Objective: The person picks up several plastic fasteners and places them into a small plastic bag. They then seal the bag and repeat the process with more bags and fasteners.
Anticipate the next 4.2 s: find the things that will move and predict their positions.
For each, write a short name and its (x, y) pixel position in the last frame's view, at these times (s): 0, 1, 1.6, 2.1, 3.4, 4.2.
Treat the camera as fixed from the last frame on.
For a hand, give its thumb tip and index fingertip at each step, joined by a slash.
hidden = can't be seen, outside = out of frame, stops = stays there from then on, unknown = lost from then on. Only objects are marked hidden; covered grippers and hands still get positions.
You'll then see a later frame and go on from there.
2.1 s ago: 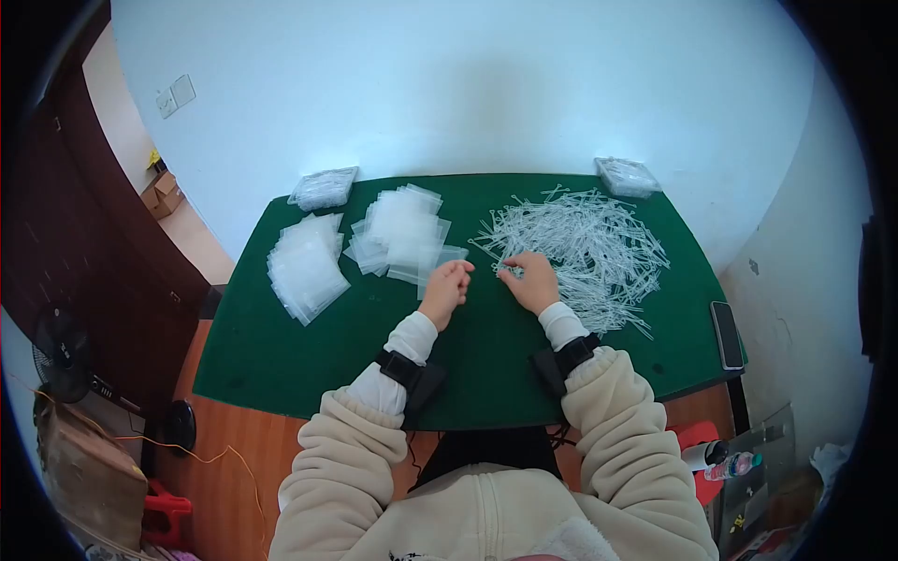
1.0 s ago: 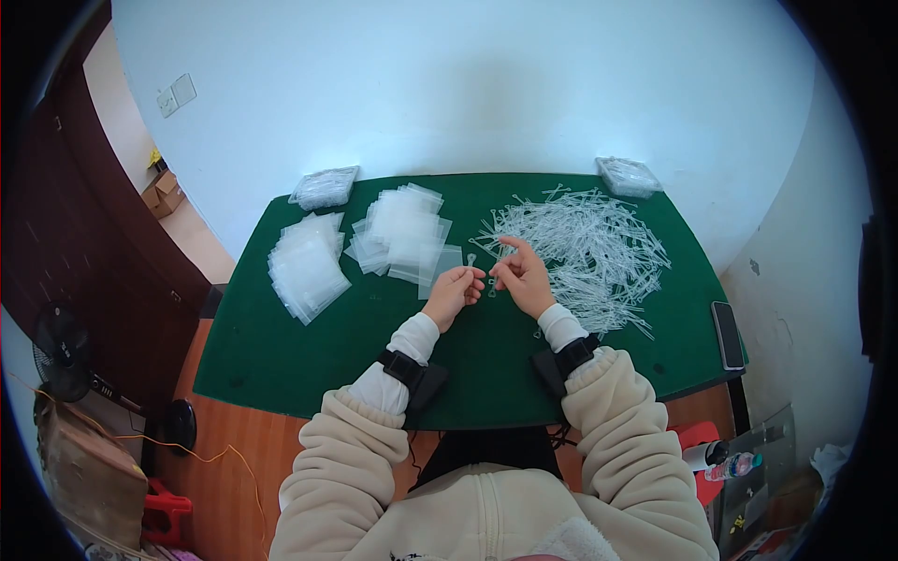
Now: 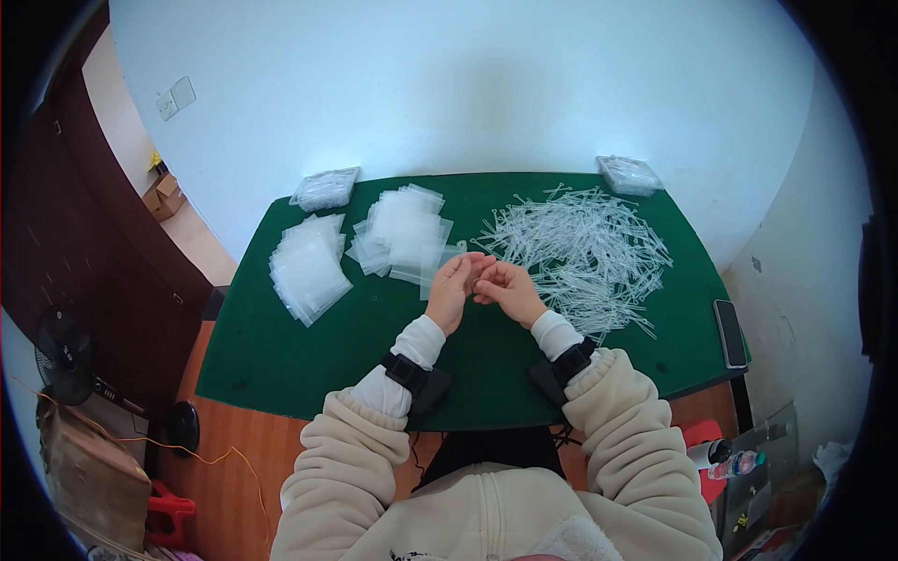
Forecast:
bunch of clear plastic fasteners: (464, 269) (456, 263) (468, 268) (485, 280) (488, 281) (476, 274)
left hand: (465, 257)/(483, 258) (453, 256)/(465, 259) (472, 271)/(482, 274) (486, 279)/(497, 284) (489, 279)/(500, 287) (478, 272)/(488, 279)
right hand: (479, 285)/(481, 283) (502, 293)/(500, 290) (499, 270)/(498, 268) (501, 264)/(501, 260) (496, 270)/(492, 263) (517, 282)/(518, 277)

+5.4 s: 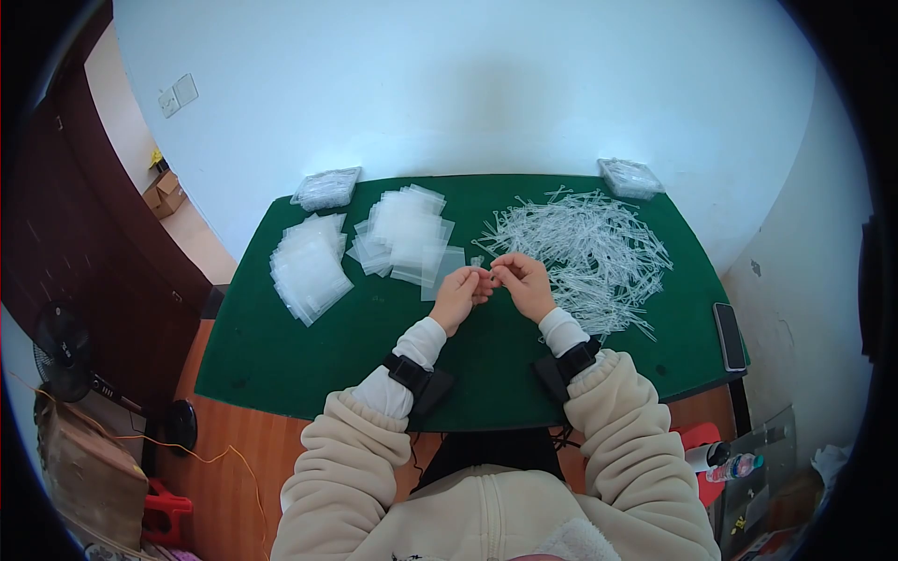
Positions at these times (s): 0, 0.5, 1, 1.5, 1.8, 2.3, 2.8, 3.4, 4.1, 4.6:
left hand: (476, 271)/(487, 273) (489, 278)/(502, 285) (490, 279)/(502, 286) (478, 269)/(487, 274) (480, 271)/(488, 275) (478, 270)/(488, 274) (470, 266)/(480, 268) (488, 279)/(499, 284) stops
right hand: (497, 271)/(494, 267) (502, 266)/(500, 261) (499, 270)/(495, 264) (513, 277)/(522, 267) (516, 283)/(519, 283) (513, 280)/(514, 281) (501, 271)/(497, 258) (503, 266)/(501, 259) (496, 274)/(494, 265) (498, 274)/(495, 266)

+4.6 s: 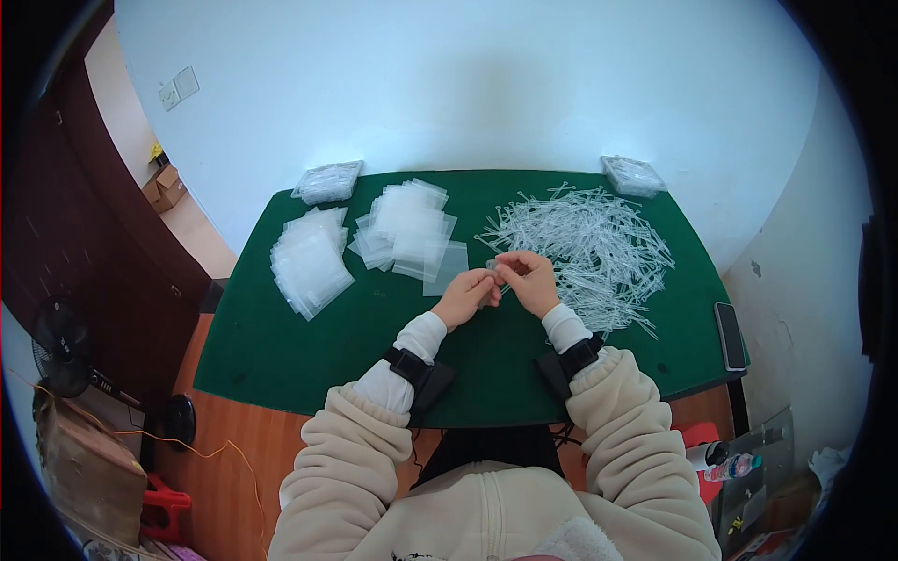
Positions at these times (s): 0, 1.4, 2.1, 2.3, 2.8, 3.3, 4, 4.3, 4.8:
bunch of clear plastic fasteners: (490, 279) (466, 261) (461, 260) (460, 260) (483, 270) (487, 275) (489, 274) (481, 265) (473, 263)
left hand: (492, 279)/(503, 286) (467, 257)/(478, 261) (459, 257)/(470, 258) (456, 255)/(466, 258) (482, 269)/(491, 275) (490, 272)/(498, 278) (491, 272)/(501, 278) (484, 267)/(494, 270) (475, 263)/(484, 268)
right hand: (501, 270)/(499, 261) (524, 280)/(521, 281) (517, 268)/(513, 270) (504, 274)/(501, 273) (498, 275)/(501, 262) (500, 269)/(500, 246) (501, 266)/(502, 245) (523, 264)/(523, 252) (535, 289)/(537, 289)

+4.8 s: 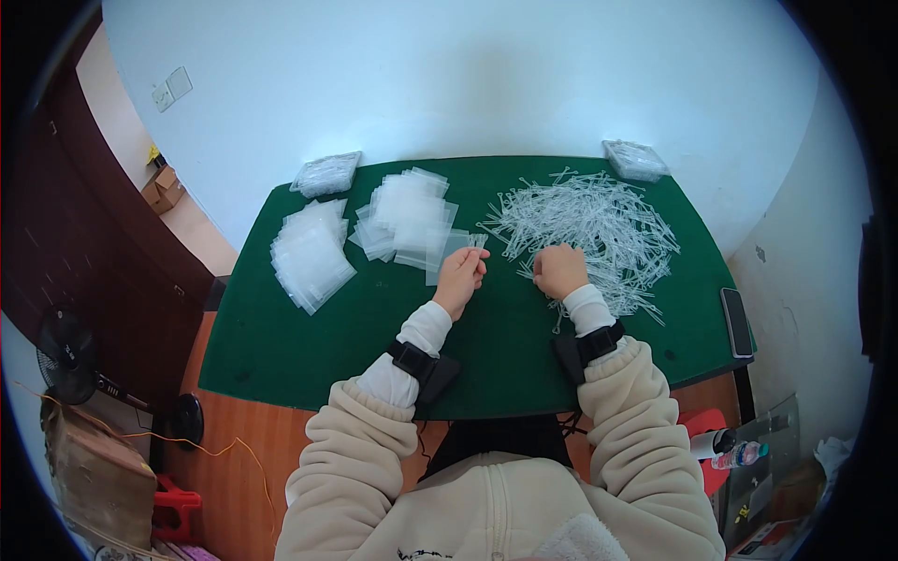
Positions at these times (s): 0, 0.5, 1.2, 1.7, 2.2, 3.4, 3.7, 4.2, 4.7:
bunch of clear plastic fasteners: (476, 251) (470, 248) (486, 265) (495, 265) (494, 267) (466, 252) (469, 257) (468, 260) (491, 275)
left hand: (478, 251)/(488, 256) (473, 247)/(483, 250) (486, 264)/(494, 273) (496, 266)/(504, 277) (495, 265)/(505, 274) (472, 248)/(480, 249) (473, 250)/(482, 251) (473, 252)/(481, 255) (495, 271)/(504, 276)
right hand: (539, 276)/(542, 276) (510, 262)/(509, 260) (502, 278)/(501, 269) (507, 260)/(509, 253) (507, 263)/(507, 253) (535, 265)/(534, 262) (537, 270)/(538, 269) (509, 272)/(507, 271) (511, 263)/(512, 253)

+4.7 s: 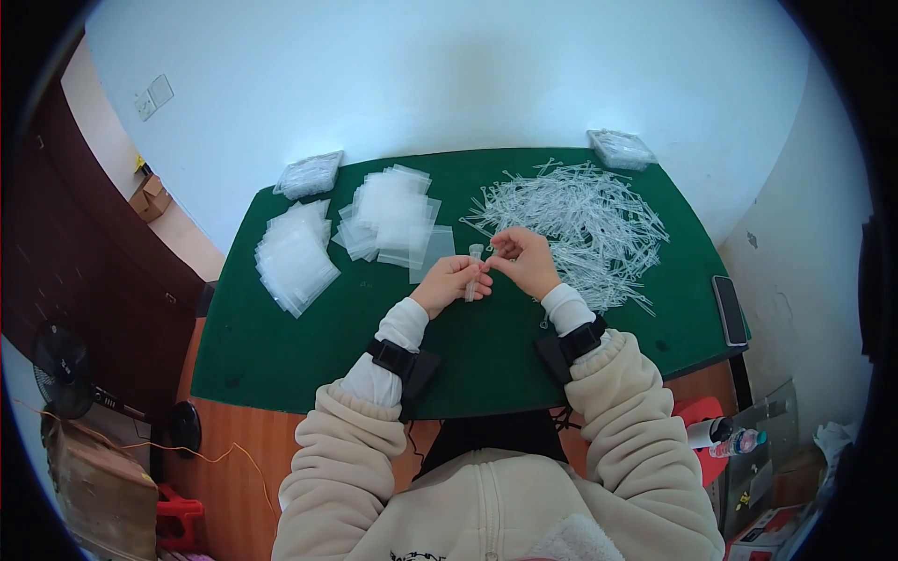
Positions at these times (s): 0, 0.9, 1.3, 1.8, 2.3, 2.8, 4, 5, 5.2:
bunch of clear plastic fasteners: (474, 271) (480, 263) (480, 264) (480, 265) (478, 267) (477, 266) (480, 265) (441, 249) (438, 248)
left hand: (479, 266)/(488, 271) (483, 268)/(491, 266) (483, 272)/(487, 272) (482, 275)/(484, 275) (481, 278)/(484, 277) (480, 278)/(485, 275) (483, 274)/(487, 273) (443, 240)/(453, 244) (437, 239)/(448, 242)
right hand: (494, 258)/(494, 247) (489, 261)/(488, 253) (484, 269)/(485, 262) (481, 272)/(485, 264) (482, 273)/(486, 268) (483, 272)/(486, 266) (484, 272)/(486, 266) (511, 278)/(517, 276) (493, 277)/(495, 276)

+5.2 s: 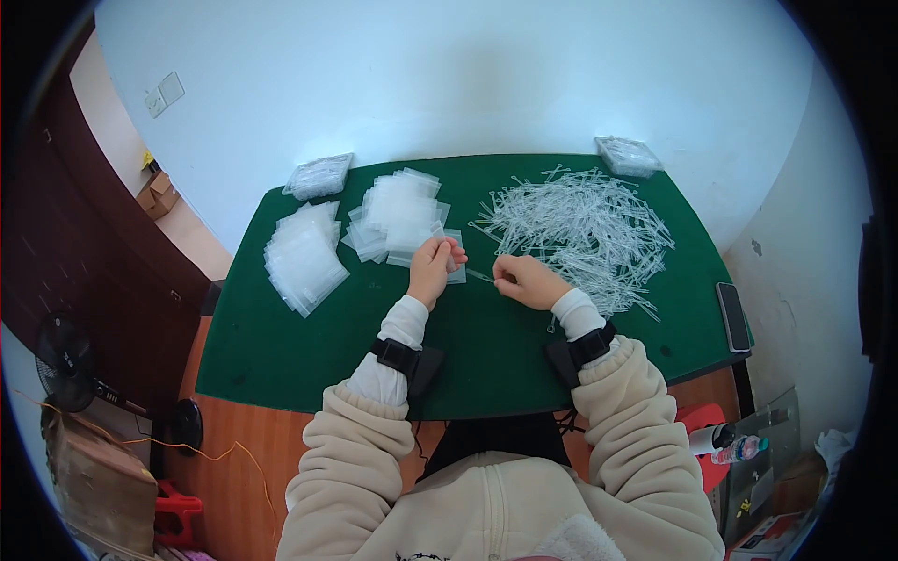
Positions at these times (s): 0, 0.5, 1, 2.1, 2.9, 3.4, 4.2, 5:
bunch of clear plastic fasteners: (448, 251) (482, 275) (490, 274) (414, 237) (423, 239) (436, 244) (457, 252) (481, 306)
small clear zip bag: (443, 258) (443, 258) (443, 258) (456, 282) (485, 297) (489, 301) (482, 268) (486, 302)
left hand: (447, 242)/(458, 245) (487, 274)/(495, 281) (494, 281)/(506, 280) (417, 230)/(423, 228) (426, 233)/(433, 230) unknown
right hand: (502, 280)/(504, 279) (500, 270)/(502, 258) (500, 269)/(497, 253) (469, 294)/(467, 271) (476, 326)/(471, 295) (468, 320)/(460, 272) (473, 277)/(485, 239) (489, 260)/(490, 267)

